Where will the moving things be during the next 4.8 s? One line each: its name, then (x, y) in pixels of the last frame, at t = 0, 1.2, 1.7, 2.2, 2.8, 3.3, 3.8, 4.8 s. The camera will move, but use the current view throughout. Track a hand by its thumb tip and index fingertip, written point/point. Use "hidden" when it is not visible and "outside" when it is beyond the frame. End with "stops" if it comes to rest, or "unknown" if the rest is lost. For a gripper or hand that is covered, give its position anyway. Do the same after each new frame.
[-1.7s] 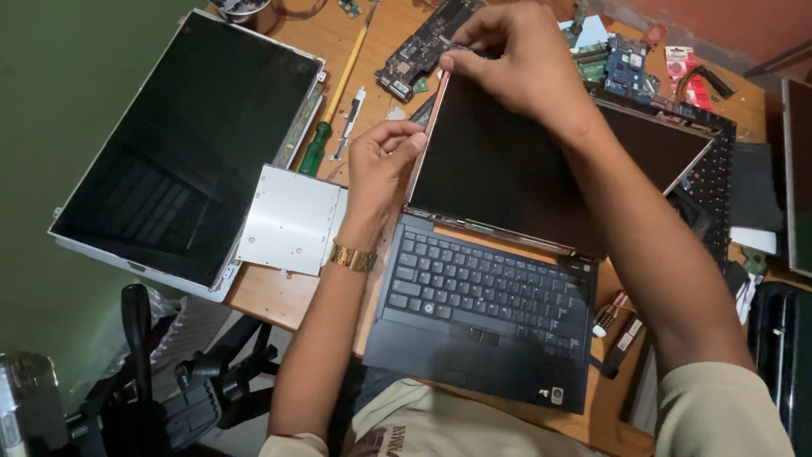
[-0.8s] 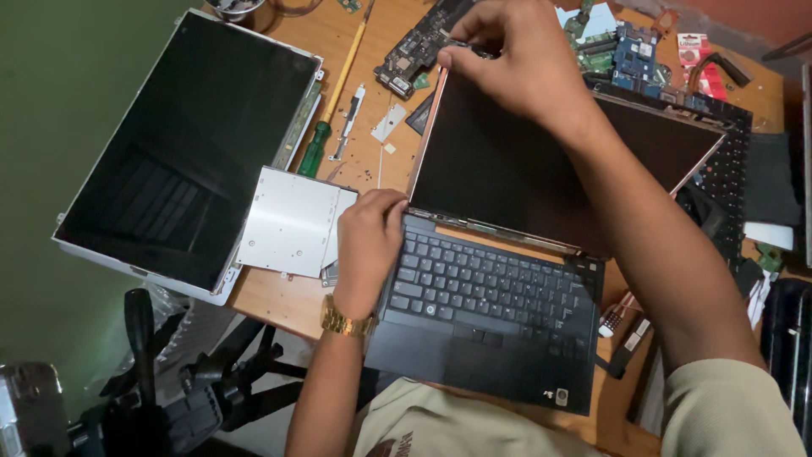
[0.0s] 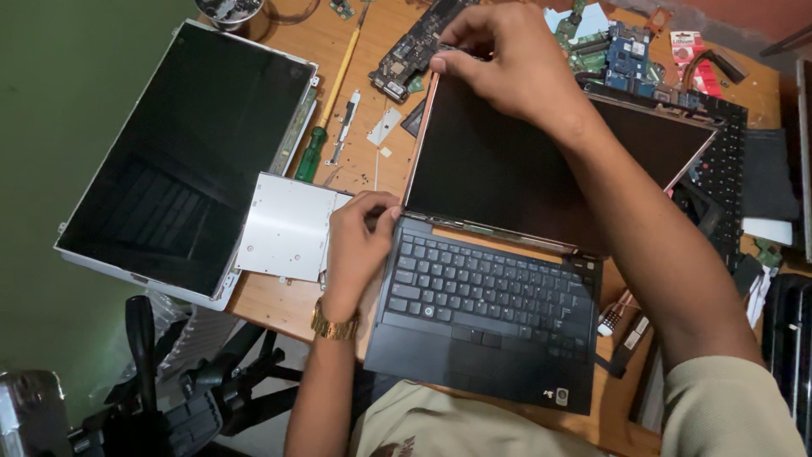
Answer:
left hand: (393, 209)/(395, 205) (404, 191)/(402, 193) (405, 184)/(401, 186) (413, 163)/(410, 158) stops

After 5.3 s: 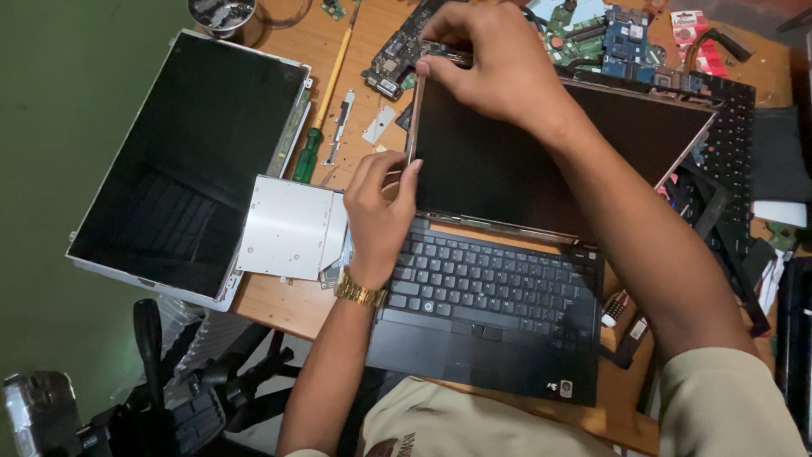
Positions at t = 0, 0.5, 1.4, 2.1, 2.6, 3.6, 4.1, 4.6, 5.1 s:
left hand: (414, 164)/(405, 154) (401, 157)/(403, 150) (411, 162)/(407, 152) (433, 178)/(403, 151) (399, 212)/(394, 197) (398, 182)/(398, 177) (399, 180)/(405, 175) stops

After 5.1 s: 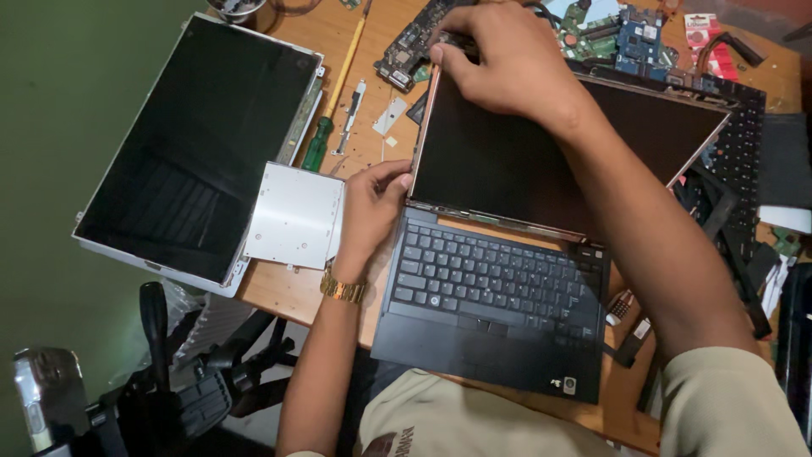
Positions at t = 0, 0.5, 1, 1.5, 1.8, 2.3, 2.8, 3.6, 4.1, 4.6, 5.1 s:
thin copper-colored metal bracket strip: (424, 127) (424, 125) (422, 125) (425, 121) (425, 121) (422, 125) (424, 125) (425, 123) (427, 122) (430, 120) (438, 79)
left hand: (408, 177)/(412, 165) (410, 179)/(413, 170) (410, 180)/(411, 166) (412, 181)/(412, 167) (414, 181)/(413, 166) (407, 184)/(409, 137) (402, 188)/(422, 127) (401, 191)/(422, 125) (400, 189)/(424, 127) (430, 93)/(432, 87) (442, 77)/(446, 84)
right hand: (435, 52)/(442, 33) (436, 52)/(443, 34) (434, 55)/(443, 34) (455, 25)/(453, 38) (450, 30)/(444, 23) (442, 68)/(436, 28) (446, 65)/(437, 32) (444, 60)/(443, 31) (443, 59)/(442, 41) (456, 56)/(438, 38) (455, 49)/(446, 24)

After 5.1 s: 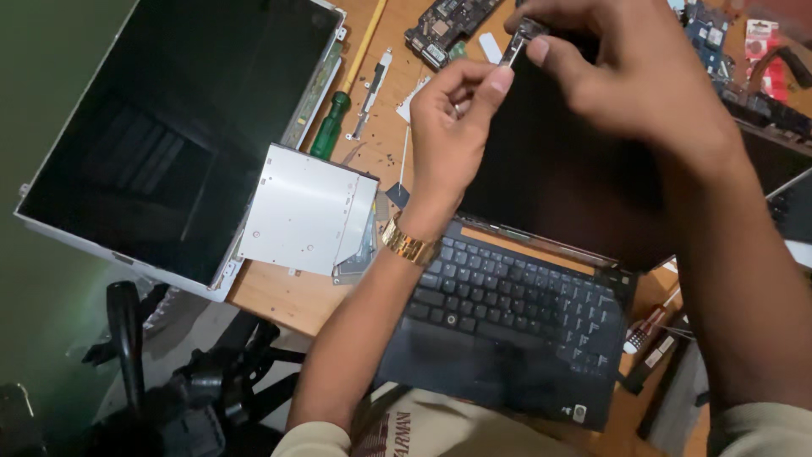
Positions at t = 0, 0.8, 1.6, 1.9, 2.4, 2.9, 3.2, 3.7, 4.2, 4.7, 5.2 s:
left hand: (503, 74)/(505, 81) (508, 85)/(508, 84) (505, 85)/(509, 80) (505, 87)/(508, 79) (505, 82)/(508, 92) (506, 77)/(507, 94) (506, 85)/(509, 84) (507, 82)/(504, 102) (505, 79)/(502, 102) (506, 85)/(508, 86) (505, 87)/(507, 81)
right hand: (533, 45)/(527, 8) (529, 39)/(517, 19) (543, 42)/(525, 25) (548, 45)/(531, 25) (535, 36)/(521, 18) (539, 39)/(523, 25) (540, 41)/(523, 22) (547, 43)/(528, 29) (538, 43)/(523, 25) (544, 48)/(530, 30) (545, 44)/(530, 26)

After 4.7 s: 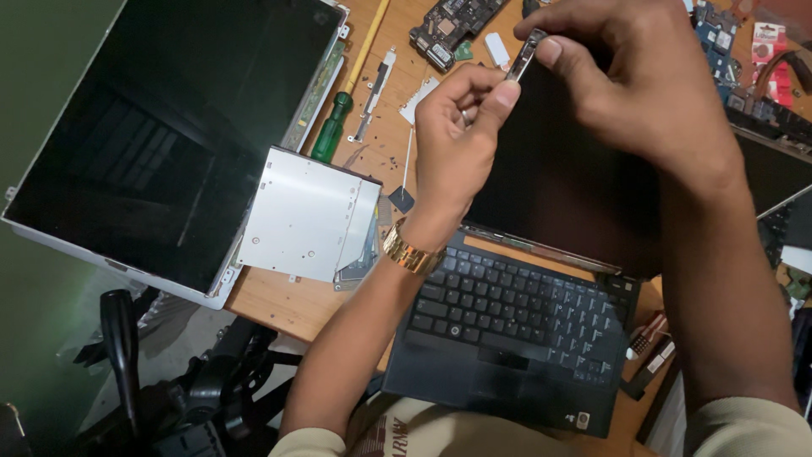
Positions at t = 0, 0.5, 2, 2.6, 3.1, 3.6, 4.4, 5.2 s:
thin copper-colored metal bracket strip: (510, 79) (508, 81) (487, 123) (462, 136) (424, 135) (368, 92) hidden hidden
thin silver metal bracket strip: (409, 147) (409, 147) (409, 147) (409, 147) (409, 147) (409, 147) (409, 147) (408, 107)
left hand: (512, 86)/(515, 87) (511, 89)/(513, 82) (509, 86)/(505, 76) (484, 74)/(487, 67) (404, 64)/(415, 45) (290, 64)/(306, 45) (376, 54)/(365, 45) (400, 123)/(393, 118)
right hand: (555, 50)/(540, 31) (556, 46)/(541, 26) (555, 46)/(539, 32) (552, 43)/(535, 28) (549, 42)/(535, 25) (542, 45)/(528, 21) (519, 67)/(530, 22) (521, 78)/(524, 29)

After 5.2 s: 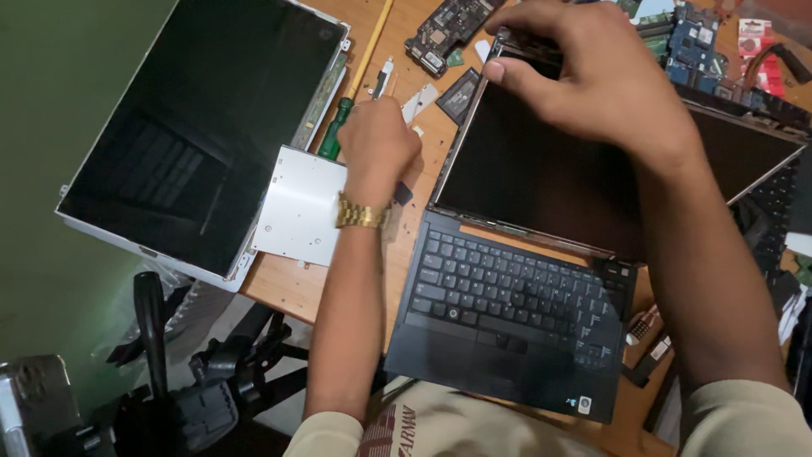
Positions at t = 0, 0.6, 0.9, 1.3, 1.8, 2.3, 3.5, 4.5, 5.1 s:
thin silver metal bracket strip: (401, 105) (400, 75) (398, 73) (425, 81) (482, 126) (511, 108) (460, 141) stops
left hand: (403, 129)/(396, 124) (398, 85)/(397, 90) (396, 84)/(396, 91) (418, 99)/(416, 108) (477, 136)/(483, 136) (485, 125)/(496, 125) (453, 142)/(448, 135) (458, 141)/(443, 139) (460, 134)/(450, 130)
right hand: (496, 72)/(497, 32) (491, 70)/(490, 25) (493, 69)/(494, 24) (505, 43)/(512, 3) (513, 64)/(500, 65) (527, 65)/(512, 66) (528, 64)/(548, 47) (525, 66)/(544, 54) (521, 67)/(542, 54)

